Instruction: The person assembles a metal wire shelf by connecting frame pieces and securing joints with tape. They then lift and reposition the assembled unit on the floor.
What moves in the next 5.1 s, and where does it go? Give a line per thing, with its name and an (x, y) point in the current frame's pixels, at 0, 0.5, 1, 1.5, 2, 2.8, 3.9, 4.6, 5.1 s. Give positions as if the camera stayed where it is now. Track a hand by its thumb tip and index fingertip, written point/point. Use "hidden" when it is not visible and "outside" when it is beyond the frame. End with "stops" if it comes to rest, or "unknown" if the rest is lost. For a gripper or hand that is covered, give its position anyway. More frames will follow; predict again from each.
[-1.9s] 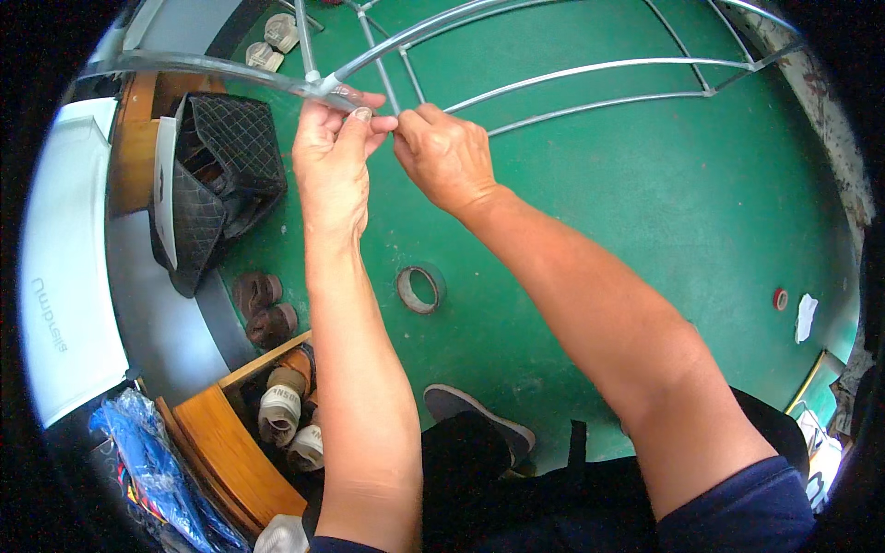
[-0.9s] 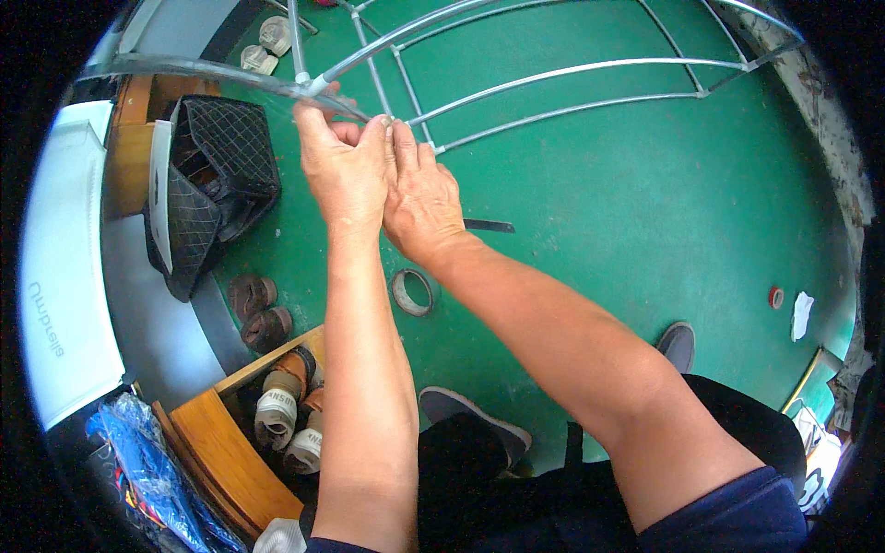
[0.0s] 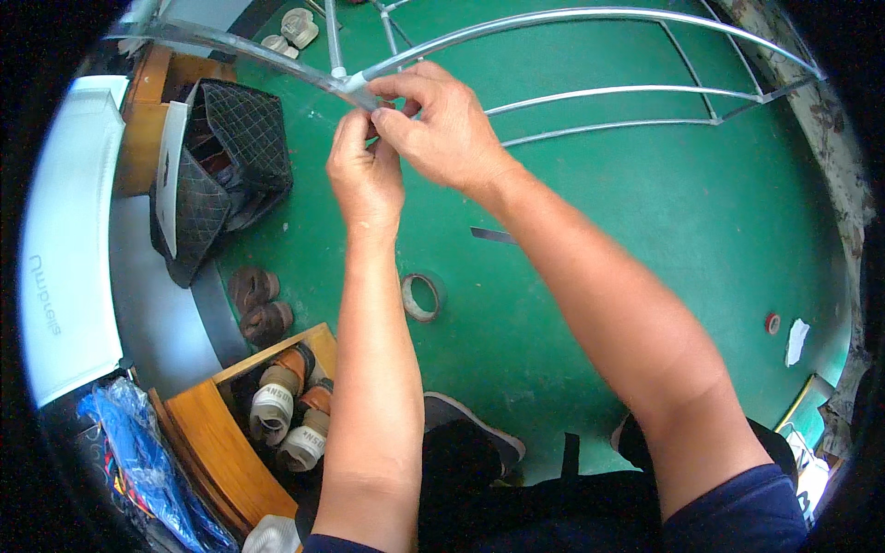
strip of grayish clear tape: (371, 102) (385, 115) hidden hidden hidden (413, 132) (408, 136) stops
left hand: (391, 123)/(386, 111) (395, 125)/(385, 111) (394, 124)/(386, 115) (390, 117)/(388, 106) (397, 131)/(394, 125) (381, 114)/(355, 92) (413, 146)/(405, 138) (425, 149)/(412, 131) (422, 151)/(413, 134)
right hand: (382, 116)/(375, 97) (369, 100)/(367, 95) (367, 94)/(371, 94) (365, 106)/(369, 100) (354, 147)/(352, 100) (432, 107)/(422, 96) (489, 212)/(492, 210) (502, 236)/(503, 231) (466, 173)/(472, 148)

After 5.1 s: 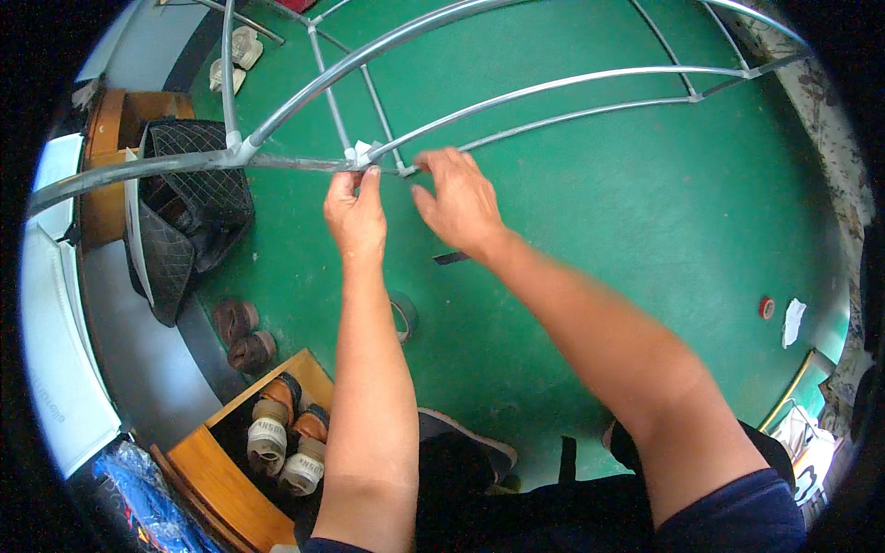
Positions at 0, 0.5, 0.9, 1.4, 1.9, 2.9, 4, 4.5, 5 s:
strip of grayish clear tape: (362, 159) (369, 162) (372, 167) (378, 166) (380, 166) (394, 172) (382, 194) (374, 182) (434, 201)
left hand: (371, 170)/(361, 152) (371, 175)/(369, 157) (363, 177)/(371, 164) (373, 173)/(372, 157) (376, 179)/(370, 158) (394, 189)/(374, 169) (367, 194)/(357, 190) (352, 186)/(345, 182) (431, 191)/(429, 186)
right hand: (419, 189)/(423, 161) (382, 167)/(380, 154) (391, 168)/(386, 153) (396, 160)/(388, 152) (401, 160)/(396, 159) (412, 188)/(415, 177) (414, 194)/(416, 191) (404, 174)/(406, 170) (427, 198)/(426, 189)

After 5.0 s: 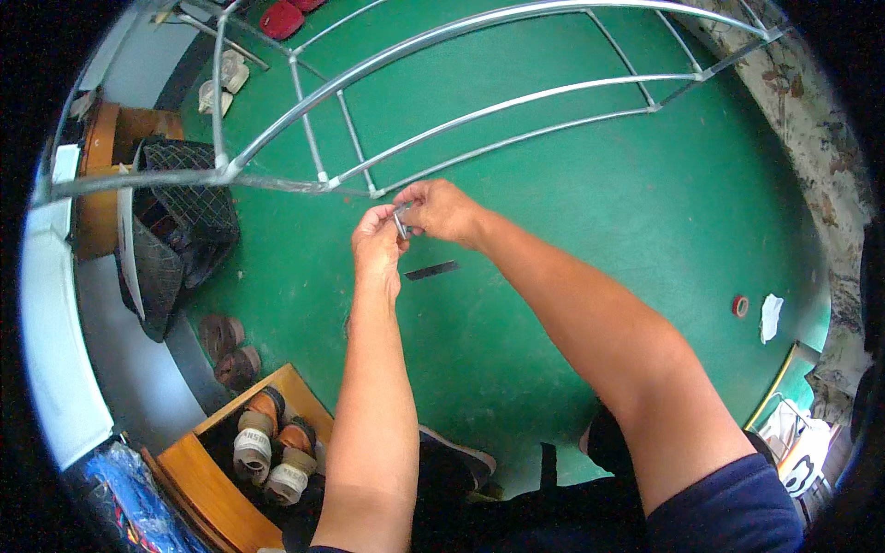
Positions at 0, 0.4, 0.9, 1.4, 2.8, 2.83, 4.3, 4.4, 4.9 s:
strip of grayish clear tape: (402, 221) (446, 249) (589, 502) hidden hidden hidden hidden hidden hidden
left hand: (399, 212)/(398, 207) (443, 237)/(447, 232) (579, 484)/(577, 475) unknown
right hand: (395, 218)/(395, 210) (460, 245)/(470, 234) (609, 535)/(600, 499) unknown

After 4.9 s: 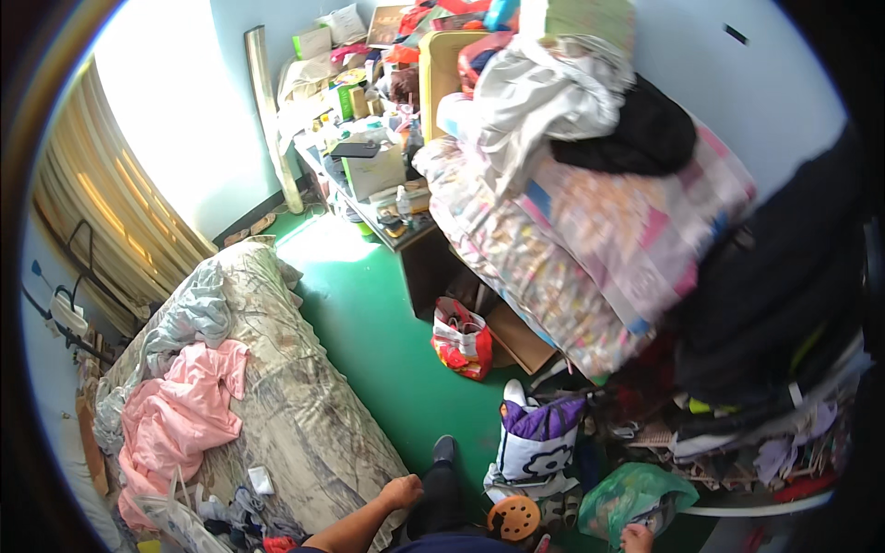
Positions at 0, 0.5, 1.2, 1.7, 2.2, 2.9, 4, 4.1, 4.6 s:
black smartphone: (355, 149) (355, 149) (355, 149) (357, 152) (335, 111) (334, 118) (354, 148) (360, 147) (359, 143)
left hand: (420, 493)/(415, 489) (353, 424)/(350, 424) (347, 193)/(349, 162) (348, 176)/(368, 147) (324, 116)/(350, 126) (320, 116)/(350, 133) (343, 172)/(363, 149) (344, 171)/(366, 146) (362, 218)/(375, 204)
right hand: (619, 534)/(625, 529) (481, 372)/(485, 359) (380, 253)/(381, 244) (379, 247)/(388, 243) (365, 238)/(373, 234) (364, 240)/(373, 237) (361, 257)/(370, 255) (361, 264)/(372, 264) (378, 326)/(389, 331)

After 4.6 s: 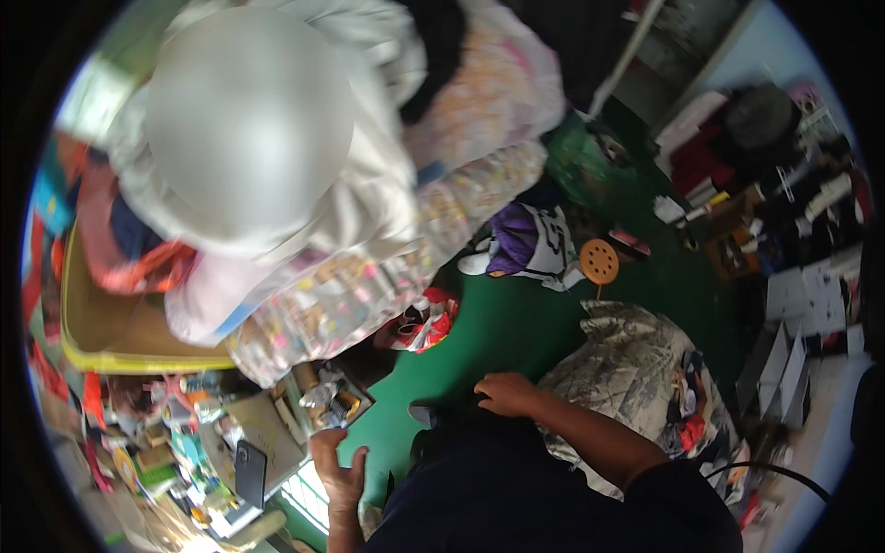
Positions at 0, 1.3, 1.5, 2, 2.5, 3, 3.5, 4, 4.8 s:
left hand: (362, 450)/(344, 436) (595, 250)/(597, 243) (619, 252)/(620, 247) (660, 252)/(661, 248) (704, 273)/(705, 273) (720, 261)/(719, 262) (734, 257)/(733, 258) (761, 301)/(760, 302) (781, 337)/(781, 337)
right hand: (480, 404)/(479, 391) (602, 385)/(600, 389) (607, 380)/(603, 387) (621, 378)/(613, 385) (605, 368)/(593, 373) (687, 343)/(679, 345) (723, 347)/(716, 352) (768, 395)/(759, 395) (776, 403)/(772, 402)

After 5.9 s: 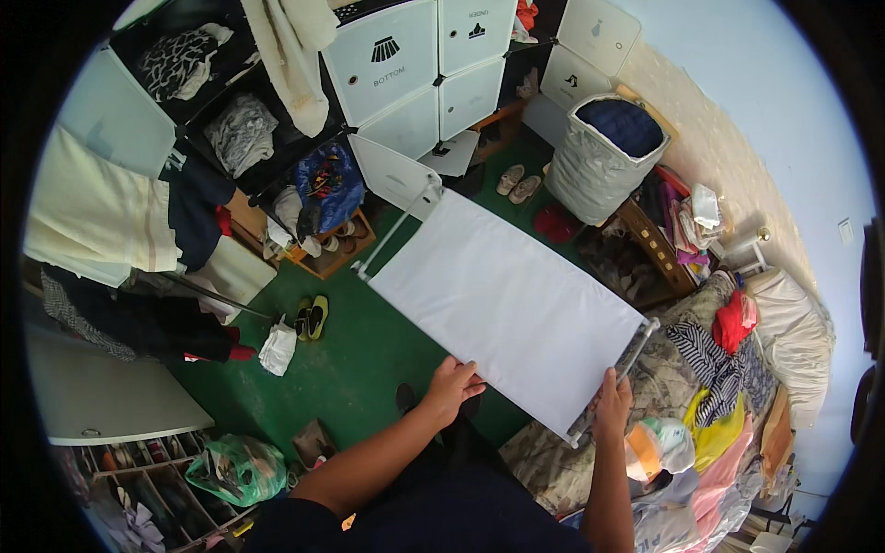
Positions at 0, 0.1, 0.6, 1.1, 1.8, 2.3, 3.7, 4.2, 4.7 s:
metal frame shelf with fabric tiers: (501, 311) (492, 315) (434, 334) (432, 331) (430, 332) (410, 343) (443, 343) (463, 332) (465, 323)
left hand: (474, 362)/(473, 365) (460, 368)/(461, 368) (389, 390)/(383, 392) (445, 421)/(426, 390) (380, 427)/(367, 416) (340, 442)/(327, 422) (301, 416)/(299, 410) (320, 404)/(311, 399) (355, 340)/(365, 329)
right hand: (612, 369)/(605, 382) (604, 364)/(598, 376) (516, 356)/(527, 365) (428, 370)/(447, 374) (519, 352)/(516, 359) (505, 344)/(502, 347) (481, 365)/(491, 364) (468, 381)/(479, 377) (437, 385)/(445, 381)

